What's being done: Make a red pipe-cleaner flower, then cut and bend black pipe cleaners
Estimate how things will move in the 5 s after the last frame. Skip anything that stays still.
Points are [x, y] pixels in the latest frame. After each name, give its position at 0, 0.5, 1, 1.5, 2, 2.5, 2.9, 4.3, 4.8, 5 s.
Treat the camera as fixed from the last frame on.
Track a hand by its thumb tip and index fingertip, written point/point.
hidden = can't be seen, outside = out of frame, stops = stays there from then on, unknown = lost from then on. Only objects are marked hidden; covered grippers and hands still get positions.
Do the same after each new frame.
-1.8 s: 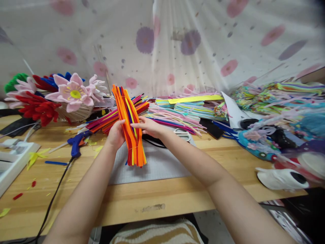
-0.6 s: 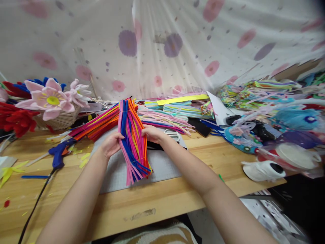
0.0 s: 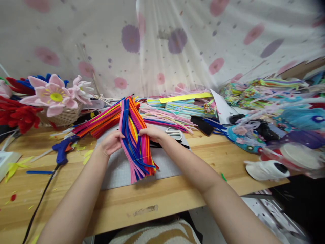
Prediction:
orange, pink and blue pipe-cleaner bundle: [135, 139] [141, 135] [146, 129] [142, 120] [179, 65] [181, 91] [183, 96] hidden hidden hidden
red, orange, yellow and green pipe-cleaner bundle: [104, 120] [104, 120] [106, 116] [139, 95] [164, 66] [178, 89] [194, 84] stops
pastel pink and mint pipe-cleaner bundle: [169, 119] [169, 119] [169, 119] [169, 119] [169, 119] [164, 116] [172, 82] [163, 89] stops
mint and yellow striped pipe-cleaner bundle: [185, 108] [185, 108] [185, 108] [185, 108] [185, 108] [185, 108] [185, 108] [172, 108] [171, 107] [174, 108]
left hand: [126, 138]/[133, 128] [129, 115]/[133, 119] [116, 122]/[109, 111] [140, 104]/[137, 95] [163, 105]/[161, 94] [158, 121]/[165, 109] [160, 96]/[157, 91] [170, 112]/[173, 94] [170, 105]/[173, 92] [165, 110]/[171, 100]
right hand: [141, 135]/[135, 128] [134, 131]/[135, 122] [141, 125]/[143, 118] [141, 102]/[140, 102] [168, 81]/[169, 67] [177, 93]/[178, 80] unknown

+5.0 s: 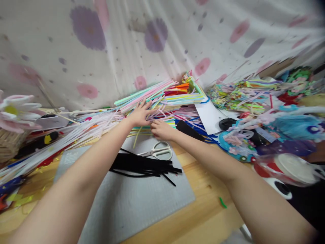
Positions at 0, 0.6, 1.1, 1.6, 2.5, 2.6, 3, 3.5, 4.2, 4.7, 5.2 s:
pastel pink and mint pipe-cleaner bundle: [146, 96] [152, 100] stops
large black pipe-cleaner bundle: [137, 163] [137, 163] [137, 163] [135, 165] outside outside [103, 143] [104, 119] [109, 131] [129, 154] [125, 155]
white-handled scissors: [157, 151] [157, 151] [157, 151] [157, 151] [171, 149] [171, 153] stops
mint and yellow striped pipe-cleaner bundle: [160, 123] [145, 120] [144, 124] [151, 146] stops
left hand: [149, 123]/[156, 110] [116, 138]/[122, 127] [101, 142]/[109, 138] [126, 177]/[137, 153] [61, 153]/[50, 157] [63, 155]/[52, 160] [122, 172]/[112, 162] [122, 180]/[118, 167] [116, 178]/[117, 174] [117, 189]/[123, 187] [118, 190]/[118, 185]
right hand: [154, 135]/[152, 133] [156, 119]/[149, 107] [155, 127]/[151, 110] [158, 138]/[152, 131] [173, 152]/[170, 144] [161, 151]/[159, 142] [96, 194]/[100, 161] [71, 174]/[82, 152] [96, 186]/[98, 171] [113, 166]/[116, 160] [110, 175]/[113, 160]

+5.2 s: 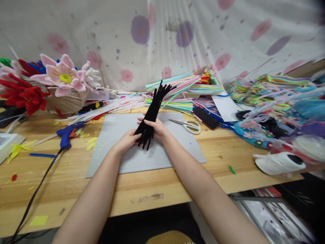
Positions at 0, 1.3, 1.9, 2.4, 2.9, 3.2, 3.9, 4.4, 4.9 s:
large black pipe-cleaner bundle: [152, 114] [145, 114] [146, 113] [144, 111] [141, 112] [130, 118] [136, 115] [158, 120] [153, 125]
left hand: [146, 135]/[145, 135] [148, 135]/[146, 133] [146, 132]/[143, 132] [146, 130]/[142, 130] [144, 129]/[142, 129] [137, 122]/[139, 127] [144, 128]/[143, 129] [150, 140]/[148, 142] [132, 130]/[132, 135]
right hand: [143, 121]/[144, 116] [143, 123]/[146, 123] [147, 127]/[146, 122] [142, 128]/[145, 123] [141, 125]/[144, 122] [138, 131]/[140, 126] [136, 141]/[137, 131] [154, 106]/[157, 110] [187, 104]/[183, 111]

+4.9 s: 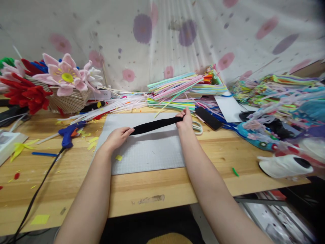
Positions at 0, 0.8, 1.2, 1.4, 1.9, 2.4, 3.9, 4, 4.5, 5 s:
large black pipe-cleaner bundle: [155, 125] [150, 119] [145, 120] [145, 119] [145, 120] stops
single black pipe cleaner: hidden [154, 125] [154, 125] [154, 125] [154, 125] [154, 126] [144, 124] [144, 124] [148, 110] [151, 116]
left hand: [134, 130]/[133, 134] [127, 121]/[127, 117] [149, 131]/[147, 122] [135, 130]/[136, 121] [137, 117]/[137, 116] [148, 121]/[148, 120] [117, 120]/[114, 121] [108, 122]/[108, 123] [102, 124]/[97, 126] [131, 127]/[133, 128]
right hand: [189, 104]/[185, 111] [174, 110]/[173, 112] [172, 112]/[172, 111] [165, 116]/[164, 113] [154, 120]/[151, 119] [155, 121]/[153, 121] [148, 127]/[147, 125] [149, 127]/[148, 126] [151, 110]/[149, 111] [152, 114]/[151, 112]

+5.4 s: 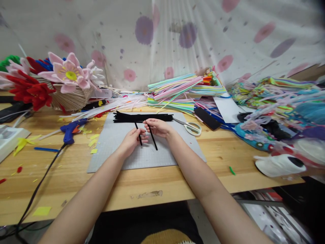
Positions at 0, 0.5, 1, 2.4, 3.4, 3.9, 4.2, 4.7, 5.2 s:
single black pipe cleaner: [145, 122] [142, 127] [142, 126] [145, 125] [143, 129] stops
left hand: [141, 129]/[144, 131] [143, 134]/[146, 135] [146, 132]/[145, 136] [143, 132]/[145, 133] [134, 137]/[137, 132] [134, 138]/[138, 134] [132, 138]/[137, 135] [128, 131]/[132, 126] [124, 123]/[125, 123]
right hand: [144, 122]/[144, 122] [143, 118]/[143, 120] [144, 117]/[143, 120] [150, 115]/[150, 117] unknown

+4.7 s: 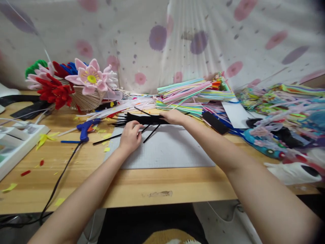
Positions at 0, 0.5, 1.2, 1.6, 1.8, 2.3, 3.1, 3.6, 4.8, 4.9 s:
single black pipe cleaner: [151, 132] [151, 132] [151, 132] [151, 132] [153, 126] [151, 129] [156, 131] [158, 130] [158, 127] [158, 127]
small black pipe-cleaner bunch: [145, 121] [147, 120] [147, 117] [149, 115] stops
left hand: [140, 132]/[143, 127] [135, 123]/[136, 123] [146, 119]/[146, 118] [147, 121]/[146, 117] [152, 130]/[147, 127] [149, 129]/[151, 129] [159, 136]/[157, 134] stops
right hand: [159, 119]/[161, 118] [163, 122]/[163, 112] [158, 118]/[160, 110] [173, 115]/[173, 108] [167, 126]/[163, 122] [157, 121]/[155, 122] [154, 126]/[155, 126] [154, 128]/[152, 123] stops

